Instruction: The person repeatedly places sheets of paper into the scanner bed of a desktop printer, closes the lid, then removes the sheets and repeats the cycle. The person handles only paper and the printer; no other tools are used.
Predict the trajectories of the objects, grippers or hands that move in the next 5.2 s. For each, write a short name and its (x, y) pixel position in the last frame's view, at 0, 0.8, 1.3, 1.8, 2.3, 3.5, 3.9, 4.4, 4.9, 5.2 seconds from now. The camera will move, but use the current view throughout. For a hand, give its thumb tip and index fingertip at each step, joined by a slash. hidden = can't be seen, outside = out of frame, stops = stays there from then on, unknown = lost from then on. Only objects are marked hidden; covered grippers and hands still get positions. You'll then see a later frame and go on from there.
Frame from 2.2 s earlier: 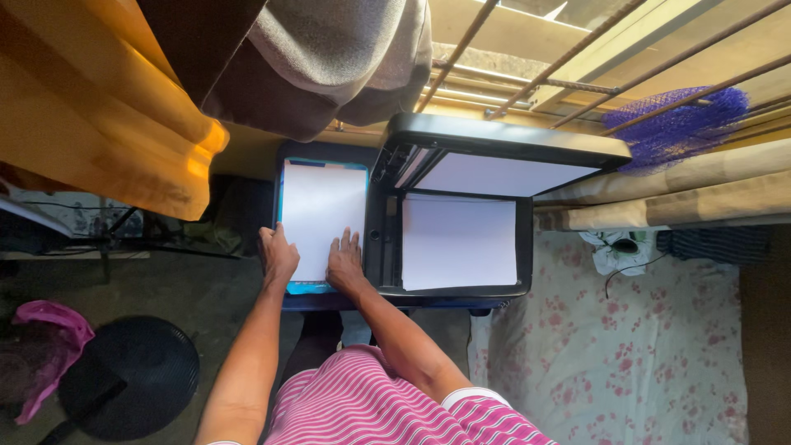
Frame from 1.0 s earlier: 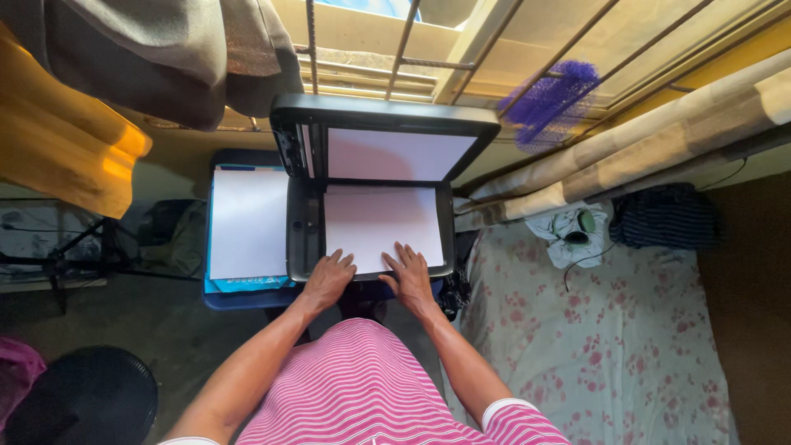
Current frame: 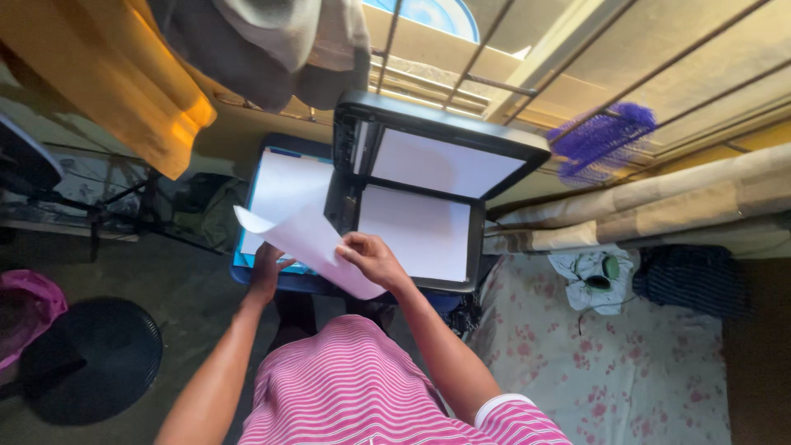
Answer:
white paper sheet: (309, 247) (261, 201) (276, 195) (276, 188) (276, 184) (301, 207) (301, 207) (301, 207) (301, 207) hidden
white paper sheet: (417, 232) (417, 232) (417, 232) (417, 232) (417, 232) (406, 234) (397, 233) (291, 230) (267, 202) (279, 200)
left hand: (275, 233)/(285, 227) (224, 214)/(224, 195) (242, 206)/(237, 185) (254, 204)/(240, 174) (261, 203)/(239, 175) (378, 259)/(379, 258) (326, 232)/(323, 222) (248, 237)/(255, 235) (225, 214)/(225, 194) (236, 205)/(241, 188)
right hand: (340, 248)/(340, 251) (276, 204)/(310, 186) (278, 219)/(295, 196) (282, 222)/(299, 202) (276, 219)/(288, 197) (410, 273)/(409, 265) (406, 264)/(406, 262) (324, 221)/(328, 223) (278, 214)/(304, 190) (279, 226)/(297, 200)

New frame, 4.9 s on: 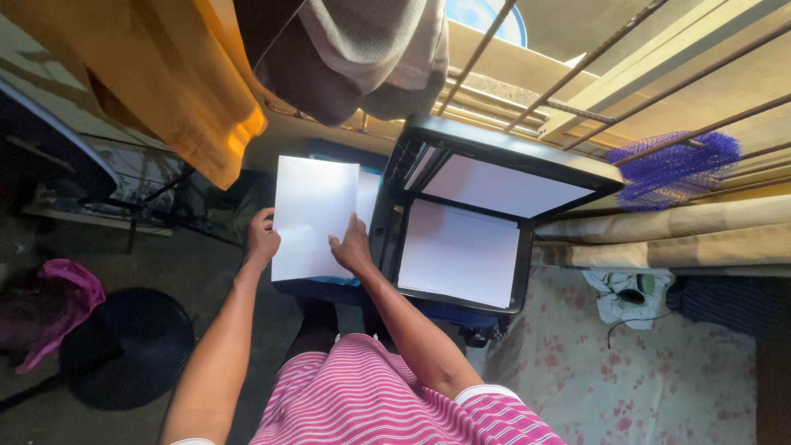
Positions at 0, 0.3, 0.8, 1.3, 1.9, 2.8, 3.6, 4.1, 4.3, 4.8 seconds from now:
white paper sheet: (314, 219) (325, 214) (331, 210) (333, 208) (334, 204) (375, 241) (375, 241) (375, 241) (375, 241) hidden
white paper sheet: (459, 253) (459, 253) (459, 253) (459, 253) (459, 253) (444, 251) (423, 253) (324, 244) (313, 238) (327, 219)
left hand: (274, 232)/(275, 210) (284, 221)/(289, 203) (297, 217)/(295, 198) (307, 221)/(300, 196) (314, 228)/(305, 204) (432, 298)/(436, 282) (375, 264)/(379, 248) (290, 260)/(287, 247) (274, 249)/(271, 224) (285, 216)/(288, 192)
right hand: (331, 236)/(356, 210) (328, 245)/(346, 219) (339, 256)/(341, 234) (337, 257)/(339, 234) (331, 253)/(336, 229) (456, 305)/(462, 288) (460, 298)/(459, 296) (372, 248)/(376, 244) (352, 243)/(368, 220) (330, 225)/(359, 201)

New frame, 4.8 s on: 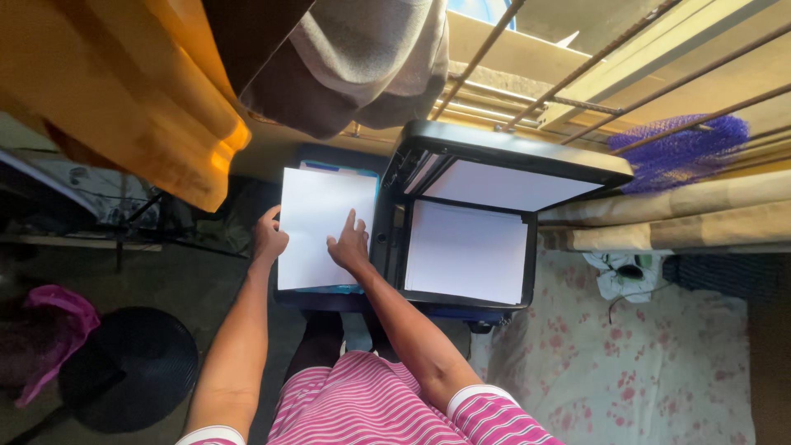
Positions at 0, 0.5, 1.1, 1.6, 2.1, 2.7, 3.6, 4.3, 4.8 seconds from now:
black printer scanner lid: (507, 169) (507, 169) (507, 169) (507, 169) (513, 180) (528, 190) stops
white paper sheet: (465, 252) (465, 252) (465, 252) (465, 252) (465, 252) (453, 253) (470, 261) (478, 262) (484, 262)
left hand: (280, 232)/(281, 207) (296, 222)/(295, 198) (312, 224)/(289, 199) (388, 197)/(370, 171) (441, 165)/(405, 141) (437, 267)/(420, 241) (437, 303)/(438, 264) (438, 301)/(438, 268) (451, 292)/(438, 252)
right hand: (329, 239)/(356, 210) (330, 248)/(345, 224) (323, 251)/(337, 222) (539, 225)/(548, 211) (530, 259)/(539, 248) (512, 276)/(531, 259) (499, 308)/(509, 283) (503, 307)/(511, 289) (536, 269)/(548, 257)

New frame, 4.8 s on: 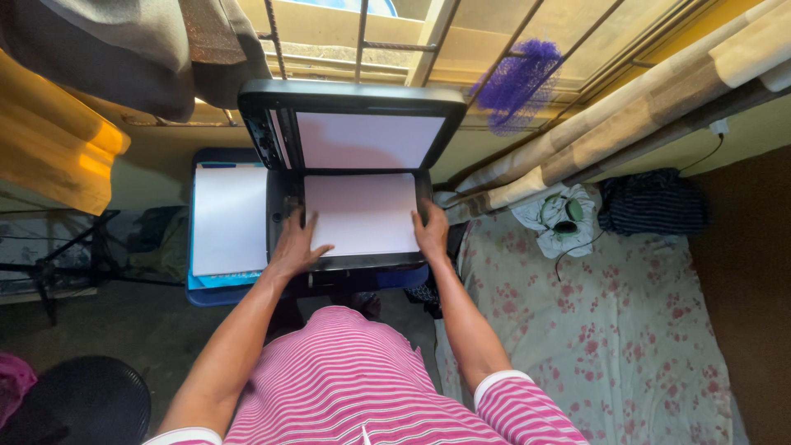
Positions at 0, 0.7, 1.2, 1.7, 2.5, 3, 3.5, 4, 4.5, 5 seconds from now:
black printer scanner lid: (352, 127) (357, 167) (357, 213) (360, 212) (360, 214) (360, 214) (363, 182) (359, 134) (353, 130) (353, 130)
left hand: (332, 248)/(314, 214) (235, 162)/(252, 167) (291, 245)/(269, 239) (294, 249)/(271, 239) (328, 275)/(308, 240) (276, 253)/(276, 260) (242, 194)/(253, 213) (261, 132)/(242, 120) (288, 166)/(261, 144) (331, 246)/(312, 213)
right hand: (413, 212)/(424, 199) (467, 157)/(464, 153) (442, 243)/(447, 230) (441, 242)/(450, 228) (374, 269)/(385, 239) (446, 243)/(451, 241) (480, 186)/(467, 199) (466, 113)/(472, 104) (422, 175)/(449, 165) (397, 231)/(415, 212)

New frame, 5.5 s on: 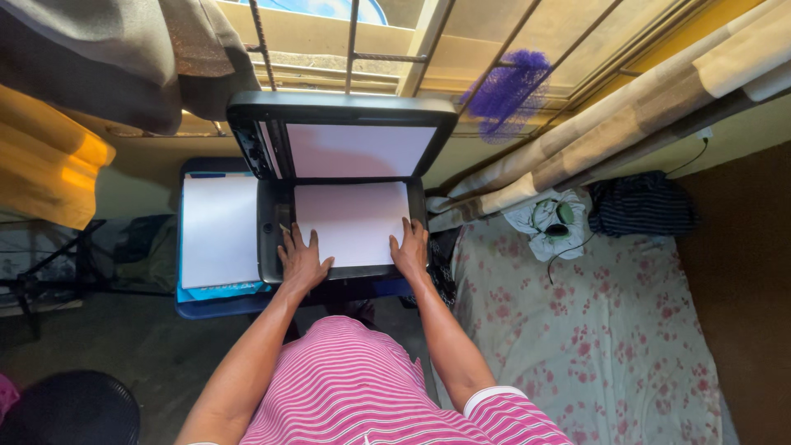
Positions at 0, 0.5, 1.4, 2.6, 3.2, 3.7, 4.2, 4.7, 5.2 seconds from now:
white paper sheet: hidden hidden hidden (213, 224) (213, 224) (213, 224) (213, 224) (213, 224) (197, 238)
white paper sheet: (220, 231) (220, 231) (220, 231) (228, 272) (353, 227) stops
left hand: (332, 259)/(312, 231) (328, 256)/(305, 231) (191, 275)/(166, 277) (104, 271)/(138, 261) (302, 225)/(296, 222) (304, 231)/(297, 213) (276, 229)/(264, 223) (191, 275)/(157, 272) (178, 280)/(178, 291)
right hand: (391, 239)/(405, 217) (360, 250)/(368, 224) (221, 317)/(211, 288) (252, 253)/(256, 238) (400, 235)/(407, 227) (405, 230)/(410, 212) (338, 226)/(346, 201) (211, 311)/(206, 277) (209, 300)/(228, 269)

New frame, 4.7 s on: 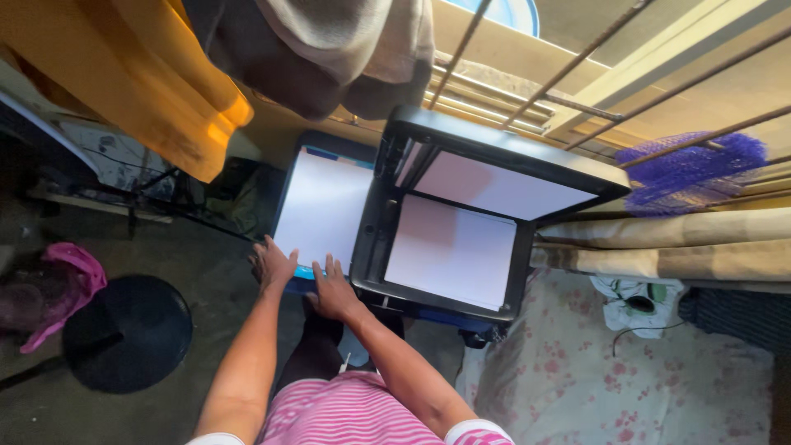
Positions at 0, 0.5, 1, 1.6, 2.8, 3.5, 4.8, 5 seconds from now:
white paper sheet: hidden hidden hidden (317, 220) (317, 220) (317, 220) (305, 250) (355, 248)
white paper sheet: (321, 213) (315, 219) (308, 222) (367, 249) (457, 254) (462, 258) stops
left hand: (296, 251)/(267, 237) (283, 251)/(278, 261) (267, 248)/(273, 250) (356, 293)/(366, 285) (423, 238)/(418, 220) (380, 234)/(376, 230) (172, 238)/(241, 219) (294, 231)/(293, 230)
right hand: (309, 297)/(315, 262) (309, 284)/(332, 258) (316, 273)/(337, 270) (407, 255)/(404, 245) (516, 269)/(534, 252) (460, 247)/(467, 226) (379, 291)/(345, 277) (427, 295)/(402, 278)

